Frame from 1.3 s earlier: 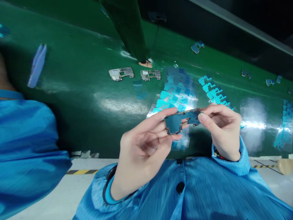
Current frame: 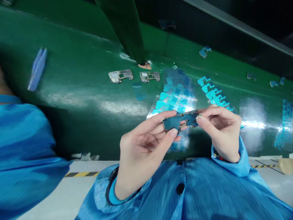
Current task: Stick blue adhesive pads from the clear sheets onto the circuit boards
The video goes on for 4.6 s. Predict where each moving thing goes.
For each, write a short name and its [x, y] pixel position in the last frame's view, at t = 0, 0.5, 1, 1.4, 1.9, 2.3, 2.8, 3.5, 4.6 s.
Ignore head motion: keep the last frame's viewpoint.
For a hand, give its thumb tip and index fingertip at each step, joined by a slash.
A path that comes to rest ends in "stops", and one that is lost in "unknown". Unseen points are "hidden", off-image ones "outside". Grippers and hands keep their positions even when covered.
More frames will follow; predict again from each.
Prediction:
phone circuit board: [182, 122] [178, 122] [175, 124] [176, 122] [193, 51] [240, 60] stops
left hand: [179, 129]/[176, 112] [176, 122]/[173, 120] [179, 122]/[170, 123] [175, 119]/[168, 121] [157, 107]/[154, 99] [143, 112]/[143, 109] [162, 117]/[159, 109] [182, 124]/[185, 120] unknown
right hand: [195, 120]/[199, 119] [192, 122]/[195, 122] [188, 124]/[191, 126] [193, 115]/[193, 115] [194, 57]/[194, 62] [172, 117]/[177, 91] [183, 118]/[181, 109] [182, 120]/[177, 106] [154, 136]/[148, 115]

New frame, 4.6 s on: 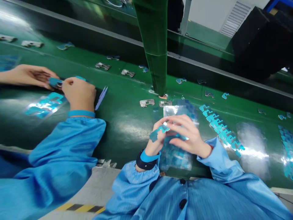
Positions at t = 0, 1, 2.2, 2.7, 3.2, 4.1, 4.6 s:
phone circuit board: [128, 73] [128, 73] [128, 73] hidden hidden [196, 125] [201, 121]
blue adhesive pad: hidden [159, 139] [178, 138] [179, 135] [182, 134] [196, 132] [194, 132]
clear backing sheet: [174, 117] [253, 137] [245, 132] stops
right hand: [169, 141]/[165, 127] [252, 129]/[258, 136] [188, 137]/[187, 139] [189, 135]/[188, 136] [192, 135]/[191, 135] [204, 130]/[204, 131] [205, 130]/[206, 130]

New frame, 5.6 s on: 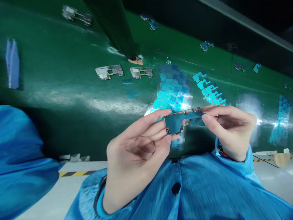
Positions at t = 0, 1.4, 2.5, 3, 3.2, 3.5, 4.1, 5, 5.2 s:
phone circuit board: [184, 120] [181, 117] [178, 116] [180, 116] [180, 112] [179, 111] [249, 32] stops
blue adhesive pad: [183, 120] [181, 118] [178, 117] [179, 117] [180, 112] [179, 110] [249, 32] stops
clear sheet of blue pads: hidden hidden hidden hidden hidden hidden [165, 125] [170, 120] [171, 118]
left hand: [174, 135]/[172, 110] [174, 131]/[170, 110] [174, 121]/[167, 116] [171, 122]/[167, 119] [172, 118]/[165, 114] [171, 113]/[161, 109] [134, 112]/[128, 100] [159, 122]/[157, 125] [161, 118]/[162, 119]
right hand: [201, 118]/[204, 117] [198, 117]/[201, 117] [196, 118]/[197, 120] [190, 117]/[194, 116] [189, 108]/[196, 101] [196, 106]/[194, 102] [206, 63]/[212, 55] [168, 123]/[166, 114] [172, 122]/[168, 119]

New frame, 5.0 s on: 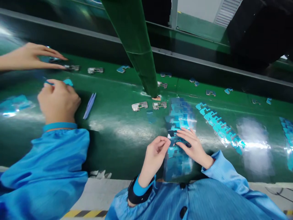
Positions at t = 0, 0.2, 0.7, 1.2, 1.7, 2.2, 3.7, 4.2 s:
phone circuit board: [162, 84] [162, 84] [162, 84] [162, 84] [162, 84] [172, 86] [183, 145] [181, 143]
blue adhesive pad: [175, 141] [177, 139] [181, 143] [181, 135] [180, 84] [177, 79] [185, 141] [184, 143]
clear sheet of blue pads: [179, 139] [180, 137] [184, 132] [185, 127] [187, 133] [183, 125] stops
left hand: [171, 141]/[168, 144] [173, 137]/[173, 139] [175, 129]/[176, 133] [177, 134]/[175, 139] [168, 123]/[169, 121] [167, 124]/[169, 123] [179, 151]/[176, 135] [178, 152]/[178, 135]
right hand: [177, 143]/[175, 135] [181, 141]/[177, 139] [186, 151]/[183, 150] [186, 135]/[185, 129] [186, 86]/[187, 90] [177, 85]/[178, 82] [196, 139]/[198, 139] [197, 144]/[199, 143]

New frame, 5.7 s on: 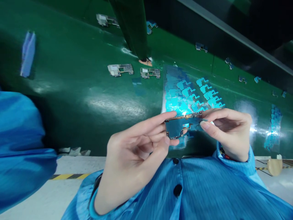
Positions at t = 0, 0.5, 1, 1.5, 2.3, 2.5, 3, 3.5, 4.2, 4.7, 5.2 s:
phone circuit board: [184, 125] [183, 125] [181, 125] [182, 123] [182, 122] [181, 121] [187, 118] [182, 112] [227, 58] stops
blue adhesive pad: [183, 125] [182, 126] [181, 125] [182, 123] [181, 123] [180, 122] [185, 119] [182, 112] [227, 58] stops
clear sheet of blue pads: [180, 101] [180, 101] [180, 101] [180, 101] [180, 101] [180, 101] [180, 101] [180, 101] [180, 101] [180, 101] [179, 108]
left hand: [176, 135]/[175, 114] [176, 134]/[175, 114] [174, 135]/[175, 114] [176, 134]/[175, 115] [177, 127]/[176, 120] [174, 126]/[173, 119] [175, 125]/[172, 118] [175, 112]/[170, 107] [158, 120]/[155, 113] [161, 133]/[160, 127] [165, 125]/[158, 116]
right hand: [199, 125]/[203, 126] [198, 124]/[202, 125] [197, 124]/[201, 123] [197, 124]/[200, 124] [193, 125]/[197, 124] [191, 125]/[195, 124] [186, 120]/[194, 113] [186, 118]/[187, 117] [188, 120]/[188, 98] [180, 131]/[176, 117] [186, 127]/[187, 111]

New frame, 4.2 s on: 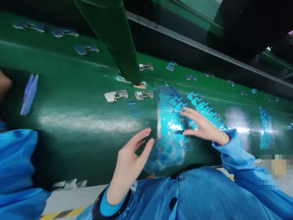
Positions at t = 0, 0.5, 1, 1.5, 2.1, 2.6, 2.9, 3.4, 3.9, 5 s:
blue adhesive pad: hidden hidden hidden [168, 133] [167, 128] [167, 130] [168, 131] [169, 131] [186, 70] [179, 65]
clear sheet of blue pads: [173, 119] [173, 119] [173, 123] [172, 121] [171, 116] [171, 114] [171, 115] [171, 115] [175, 124] [178, 124]
left hand: [154, 138]/[151, 131] [159, 150]/[157, 143] [162, 141]/[155, 133] [176, 149]/[170, 133] [163, 120]/[164, 123] [165, 118]/[164, 121] [163, 115]/[164, 121] [162, 114]/[162, 120] [160, 115]/[161, 118] [162, 124]/[157, 115]
right hand: [183, 133]/[180, 112] [177, 145]/[172, 130] [182, 140]/[181, 124] [175, 132]/[173, 124] [176, 129]/[173, 123] [178, 130]/[175, 131] [179, 130]/[176, 133] [176, 132]/[174, 129] [191, 71]/[188, 70] [183, 79]/[182, 78]

